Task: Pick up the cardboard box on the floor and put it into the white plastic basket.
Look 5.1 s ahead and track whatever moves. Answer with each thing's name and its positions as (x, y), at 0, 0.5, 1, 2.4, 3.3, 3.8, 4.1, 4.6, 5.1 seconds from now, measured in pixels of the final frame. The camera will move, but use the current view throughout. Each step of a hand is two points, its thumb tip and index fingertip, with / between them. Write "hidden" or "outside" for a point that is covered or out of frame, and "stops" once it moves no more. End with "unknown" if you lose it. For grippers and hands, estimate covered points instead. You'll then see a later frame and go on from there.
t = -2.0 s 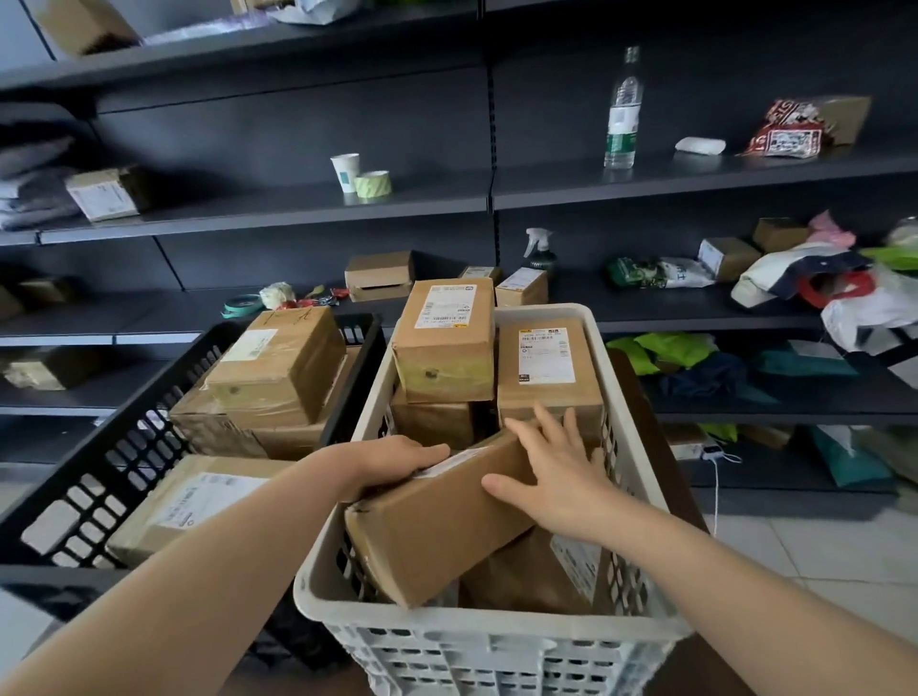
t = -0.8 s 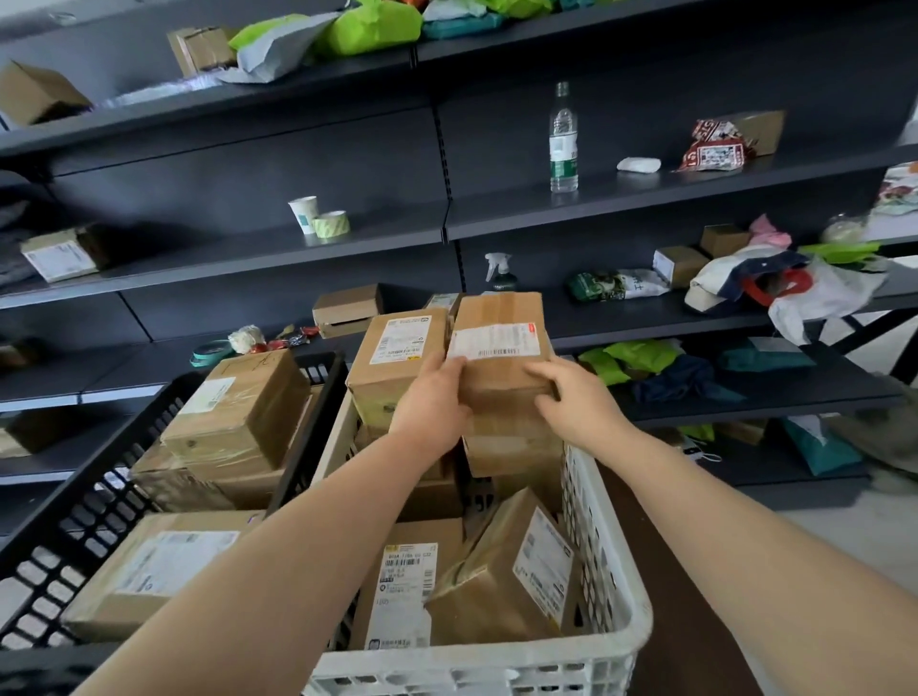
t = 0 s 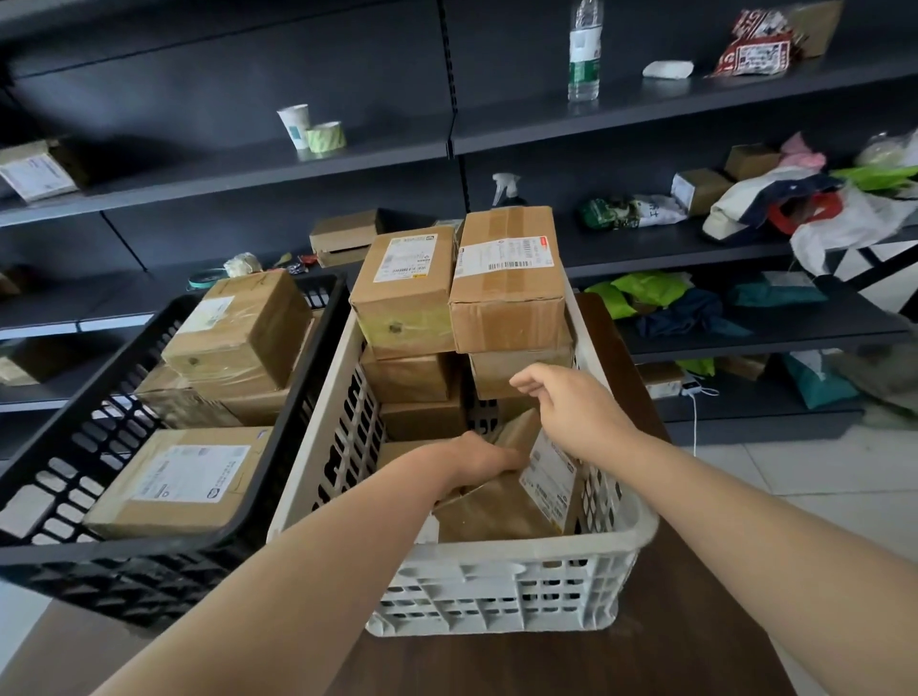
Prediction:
long cardboard box with red-marked label: (508, 277) (508, 277) (508, 277) (515, 415) (513, 431) (540, 462) (537, 445) stops
small cardboard box with long white label: (514, 494) (499, 479) (536, 486) hidden hidden hidden hidden hidden hidden
cardboard box with yellow-green tape: (406, 288) (406, 288) (406, 288) (406, 288) (406, 288) (406, 288) (406, 288) (405, 285) (413, 306)
left hand: (535, 453)/(483, 449) (509, 432)/(505, 459) (454, 422)/(458, 413) (468, 349)/(461, 378) (467, 360)/(453, 388) (495, 436)/(481, 437) (421, 363)/(428, 357) (375, 290)/(356, 280) (372, 291)/(369, 299)
right hand: (549, 396)/(509, 377) (546, 399)/(510, 379) (546, 405)/(507, 387) (560, 347)/(565, 278) (542, 346)/(535, 331) (540, 465)/(560, 426) (488, 379)/(492, 358) (419, 302)/(445, 263) (438, 284)/(440, 286)

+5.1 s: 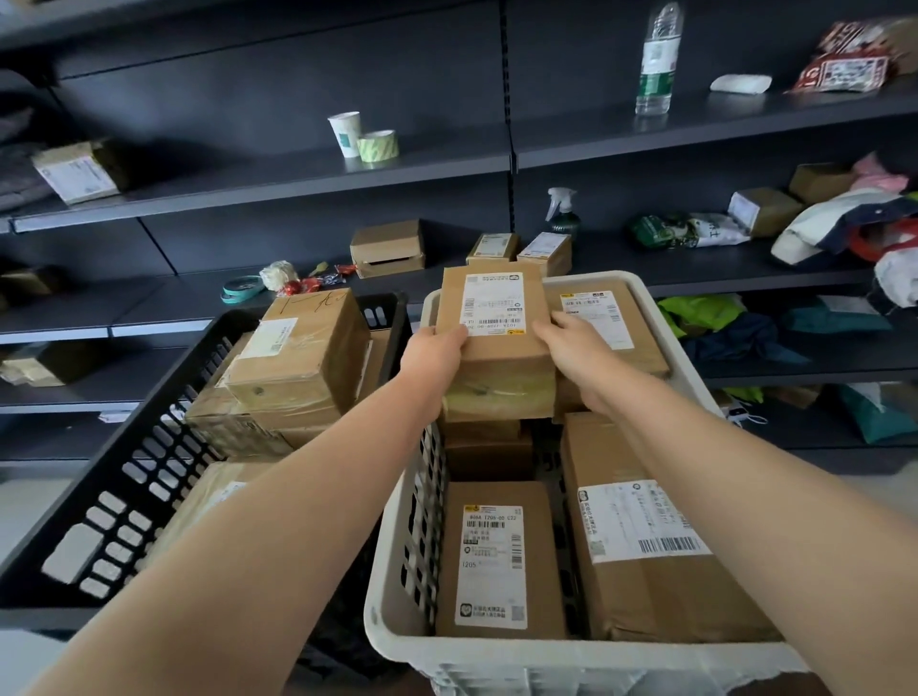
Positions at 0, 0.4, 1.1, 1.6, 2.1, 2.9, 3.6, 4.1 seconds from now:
cardboard box with yellow-green tape: (495, 337) (495, 419) (501, 507) stops
cardboard box with large white label and blue spot: (205, 502) (205, 502) (205, 502) (205, 502) (257, 521) (144, 439) (212, 366) (203, 360)
left hand: (459, 322)/(448, 328) (466, 399)/(427, 377) (378, 505)/(425, 492) (118, 505)/(160, 481) (185, 496)/(197, 485) (83, 390)/(76, 369) (199, 323)/(151, 291) (162, 348)/(166, 332)
right hand: (534, 318)/(528, 317) (535, 399)/(547, 370) (454, 492)/(431, 451) (243, 499)/(260, 451) (287, 495)/(320, 450) (157, 403)/(178, 362) (183, 414)/(214, 359) (250, 394)/(256, 369)

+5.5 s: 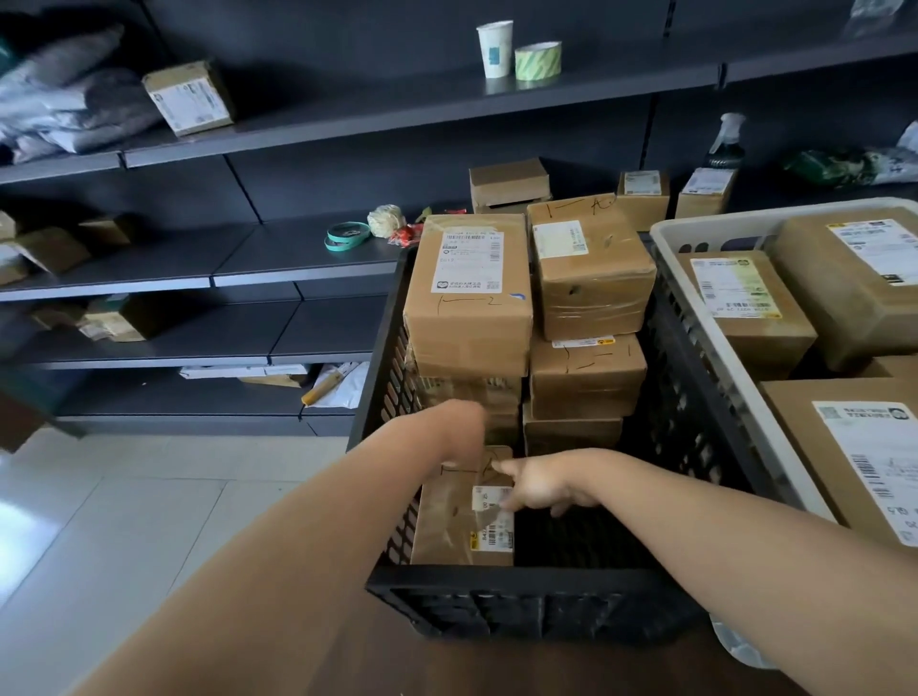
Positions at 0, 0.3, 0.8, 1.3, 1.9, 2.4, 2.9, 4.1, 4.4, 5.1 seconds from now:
cardboard box with large white label and blue spot: (470, 291) (470, 291) (474, 291) (485, 376) (574, 464) (586, 481) (584, 501) stops
small taped cardboard box with handwriting: (466, 512) (471, 531) (471, 531) (471, 531) (471, 531) (471, 531) (471, 531) (471, 531) hidden hidden
taped cardboard box with small pale label: (590, 264) (590, 264) (590, 264) (590, 264) (590, 264) (590, 264) (590, 264) (496, 380) (451, 475) (463, 483)
left hand: (465, 445)/(471, 438) (478, 406)/(465, 408) (458, 300)/(404, 287) (437, 330)/(411, 329) (524, 393)/(496, 371) (531, 428)/(529, 441) (506, 395)/(512, 370) (456, 359)/(435, 350) (419, 426)/(407, 392) (478, 436)/(487, 424)
right hand: (498, 502)/(494, 458) (519, 420)/(519, 398) (503, 320)/(543, 274) (529, 337)/(535, 298) (613, 409)/(632, 347) (637, 443)/(641, 384) (615, 379)/(613, 355) (509, 369)/(545, 312) (469, 433)/(499, 382) (569, 402)/(553, 376)

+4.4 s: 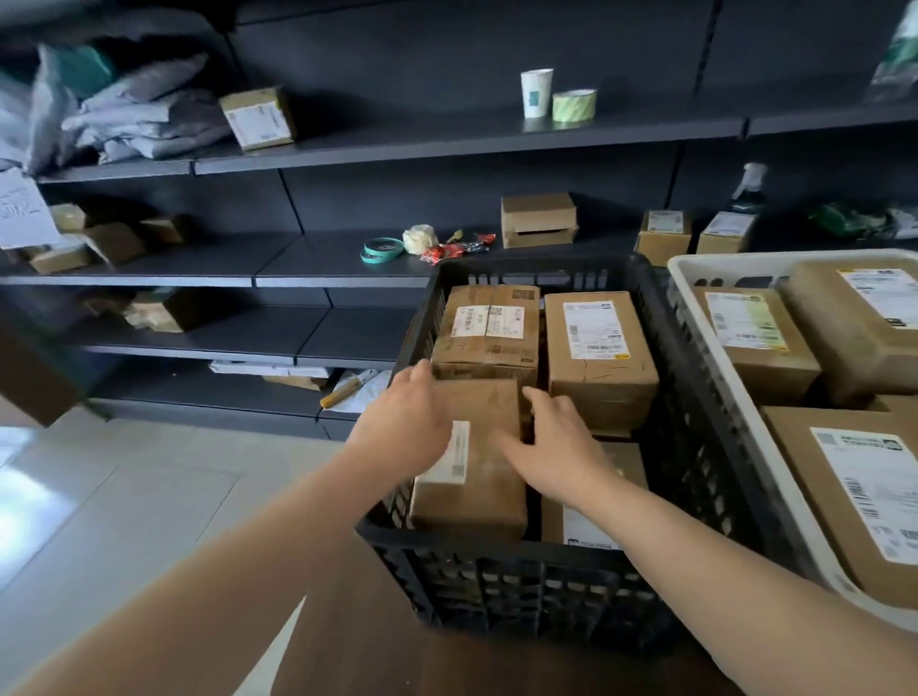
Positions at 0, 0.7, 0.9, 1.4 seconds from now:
left hand: (442, 414)/(433, 384) (494, 432)/(502, 423) (501, 429)/(506, 424) (477, 470)/(495, 445)
right hand: (487, 424)/(517, 383) (580, 407)/(567, 383) (581, 405)/(566, 383) (572, 447)/(559, 411)

